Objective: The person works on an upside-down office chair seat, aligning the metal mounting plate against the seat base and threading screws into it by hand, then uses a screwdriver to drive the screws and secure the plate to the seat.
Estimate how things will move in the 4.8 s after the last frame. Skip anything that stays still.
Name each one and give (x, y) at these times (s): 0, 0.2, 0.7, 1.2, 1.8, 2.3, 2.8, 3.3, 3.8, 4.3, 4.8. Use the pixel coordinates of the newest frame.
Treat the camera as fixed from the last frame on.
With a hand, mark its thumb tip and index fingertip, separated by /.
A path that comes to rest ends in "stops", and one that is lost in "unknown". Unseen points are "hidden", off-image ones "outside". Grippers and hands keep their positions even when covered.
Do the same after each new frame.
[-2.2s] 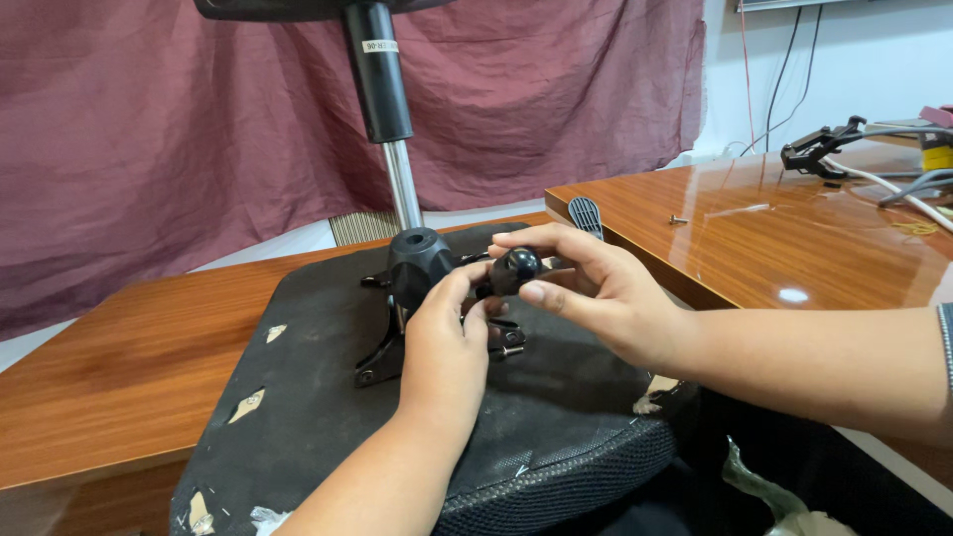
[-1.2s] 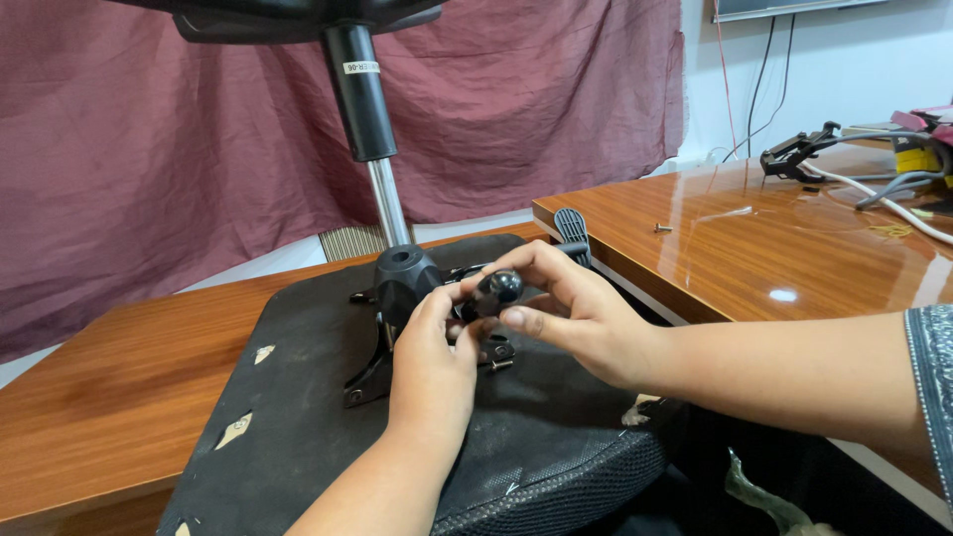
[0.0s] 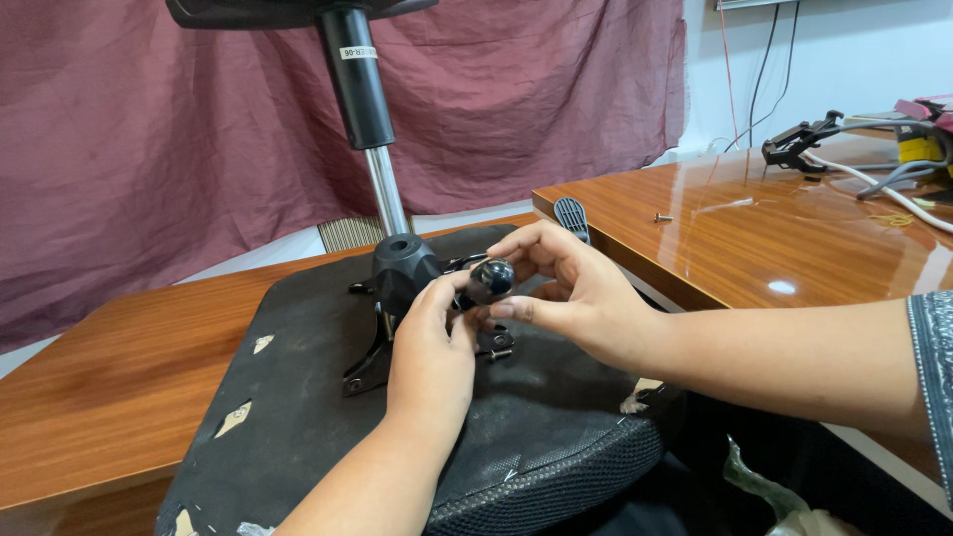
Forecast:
left hand: (479, 313)/(483, 279) (486, 321)/(483, 294) (474, 311)/(481, 275) (477, 309)/(476, 278) (477, 308)/(481, 279) (474, 318)/(472, 284) (473, 311)/(473, 278) (477, 313)/(477, 281) (483, 313)/(469, 293) (478, 318)/(484, 282) (481, 322)/(473, 292)
right hand: (504, 314)/(496, 261) (499, 326)/(498, 270) (507, 304)/(495, 260) (510, 304)/(491, 254) (505, 298)/(510, 257) (505, 307)/(492, 259) (511, 302)/(497, 255) (508, 305)/(508, 241) (510, 306)/(498, 256) (505, 308)/(512, 262) (504, 320)/(506, 264)

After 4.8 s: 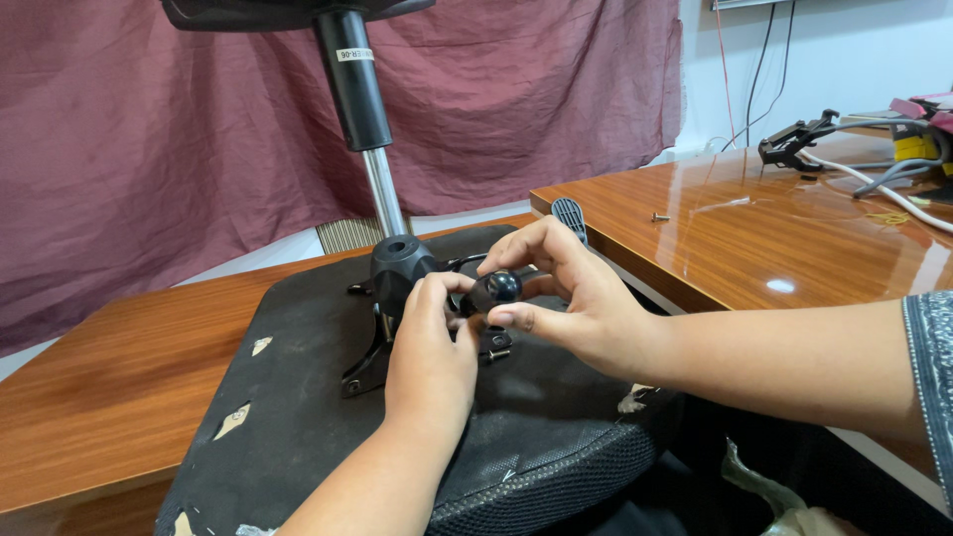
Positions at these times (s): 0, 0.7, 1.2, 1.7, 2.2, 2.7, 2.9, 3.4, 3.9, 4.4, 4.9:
right hand: (501, 318)/(503, 262) (511, 303)/(486, 258) (507, 298)/(498, 253) (504, 303)/(492, 252) (501, 315)/(489, 259) (507, 309)/(488, 259) (501, 319)/(494, 263) (506, 312)/(489, 262) (513, 296)/(503, 246) (502, 308)/(499, 261) (500, 311)/(485, 264)

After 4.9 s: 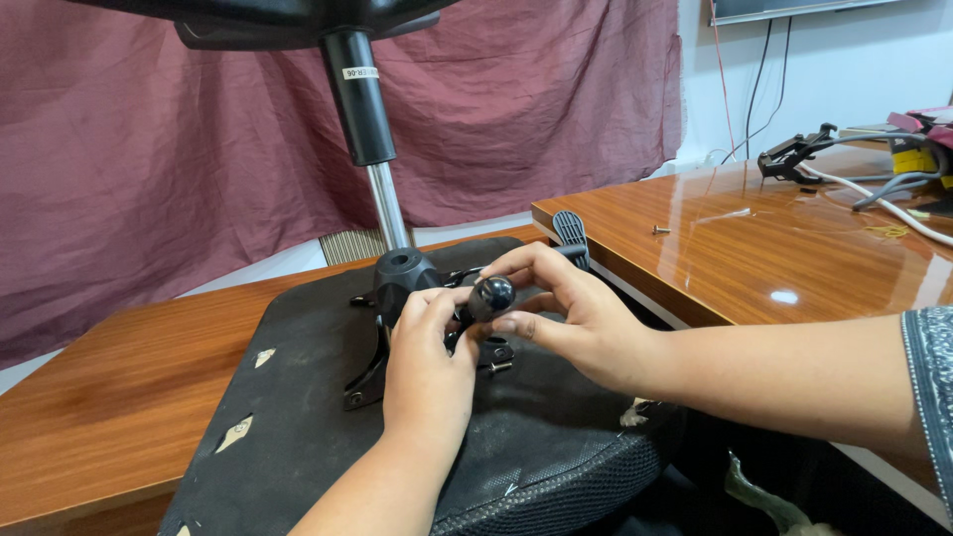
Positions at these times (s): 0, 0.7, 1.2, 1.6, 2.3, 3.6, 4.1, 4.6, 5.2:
left hand: (479, 335)/(478, 301) (477, 329)/(468, 301) (471, 328)/(466, 294) (476, 332)/(469, 301) (483, 334)/(473, 311) (482, 329)/(464, 300) (479, 326)/(461, 298) (486, 328)/(465, 300) (502, 324)/(480, 274)
right hand: (500, 323)/(485, 277) (500, 339)/(473, 286) (503, 326)/(482, 273) (500, 331)/(475, 281) (500, 345)/(497, 288) (497, 338)/(488, 279) (498, 328)/(486, 276) (510, 310)/(488, 271) (509, 309)/(498, 273)

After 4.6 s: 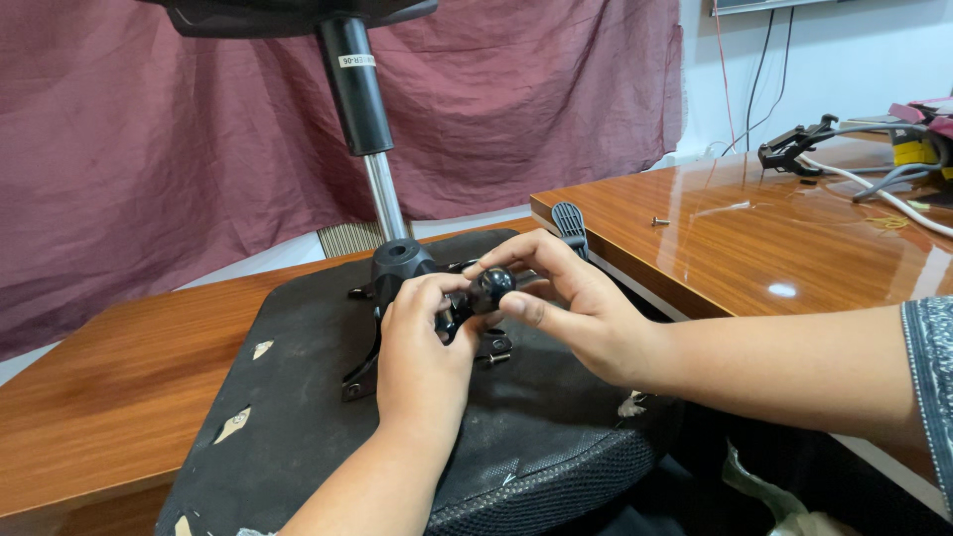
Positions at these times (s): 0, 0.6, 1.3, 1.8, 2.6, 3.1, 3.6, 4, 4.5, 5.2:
black-handled screwdriver: (479, 296) (493, 289) (491, 307) (509, 282) (495, 298) (489, 302) (492, 301) (492, 301) (495, 287) (499, 292)
left hand: (486, 320)/(464, 292) (502, 316)/(479, 266) (517, 334)/(495, 283) (566, 391)/(559, 353) outside outside/(947, 503) outside/(840, 476) (697, 404)/(693, 352) (485, 317)/(493, 252) (487, 316)/(487, 258)
right hand: (511, 302)/(488, 262) (510, 301)/(498, 264) (524, 333)/(507, 282) (535, 305)/(515, 261) (532, 314)/(511, 267) (526, 315)/(505, 274) (527, 311)/(509, 272) (530, 320)/(500, 271) (537, 291)/(510, 257) (543, 296)/(508, 270)

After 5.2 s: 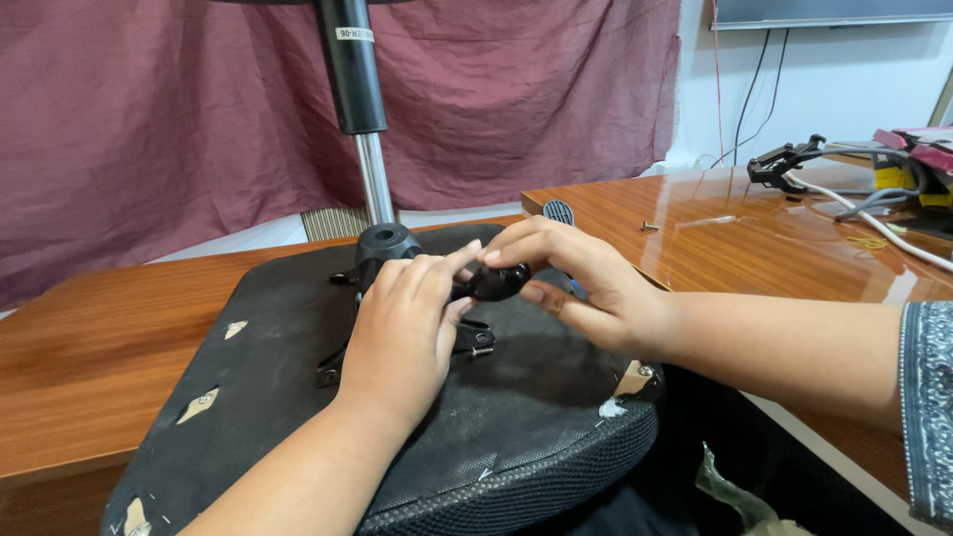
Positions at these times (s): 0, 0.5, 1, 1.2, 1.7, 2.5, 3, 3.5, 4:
black-handled screwdriver: (485, 283) (484, 296) (409, 270) (377, 271) (350, 273) (368, 271) (367, 260) (402, 236) (431, 217)
small silver screw: (482, 351) (482, 351) (482, 351) (482, 351) (484, 345) (478, 333) stops
left hand: (471, 307)/(476, 248) (466, 322)/(472, 279) (432, 283)/(407, 257) (396, 267)/(365, 246) (359, 262)/(331, 254) (384, 262)/(352, 249) (381, 247)/(349, 233) (416, 222)/(390, 224) (451, 212)/(418, 210)
right hand: (529, 289)/(496, 260) (507, 336)/(490, 268) (506, 321)/(489, 306) (509, 334)/(474, 322) (498, 349)/(487, 342) (488, 333)/(483, 326) (484, 334)/(481, 327) (483, 333)/(480, 315) (483, 333)/(481, 314)

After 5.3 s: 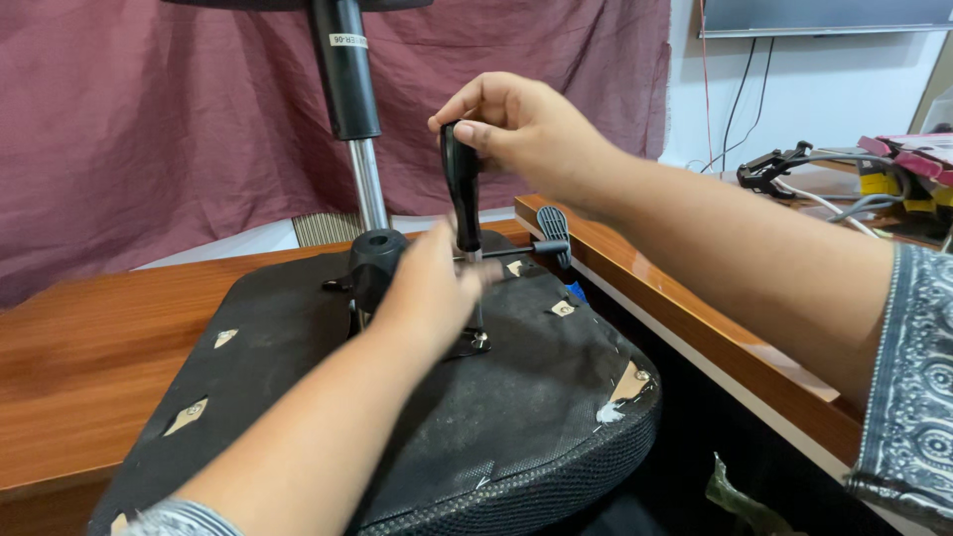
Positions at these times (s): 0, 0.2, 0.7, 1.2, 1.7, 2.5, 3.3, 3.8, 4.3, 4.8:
black-handled screwdriver: (468, 223) (469, 223) (470, 227) (474, 226) (486, 196) (498, 231) stops
left hand: (493, 272)/(469, 248) (495, 339)/(474, 323) (486, 338)/(483, 333) (484, 343)/(481, 320) (482, 343)/(482, 326) (481, 342)/(481, 330) (478, 337)/(483, 328) (481, 335)/(487, 322) (478, 343)/(510, 325) (488, 340)/(482, 325)
right hand: (452, 134)/(438, 121) (465, 134)/(457, 118) (471, 125)/(466, 122) (475, 146)/(466, 109) (486, 138)/(478, 94) (472, 189)/(474, 140) (479, 186)/(479, 133) stops

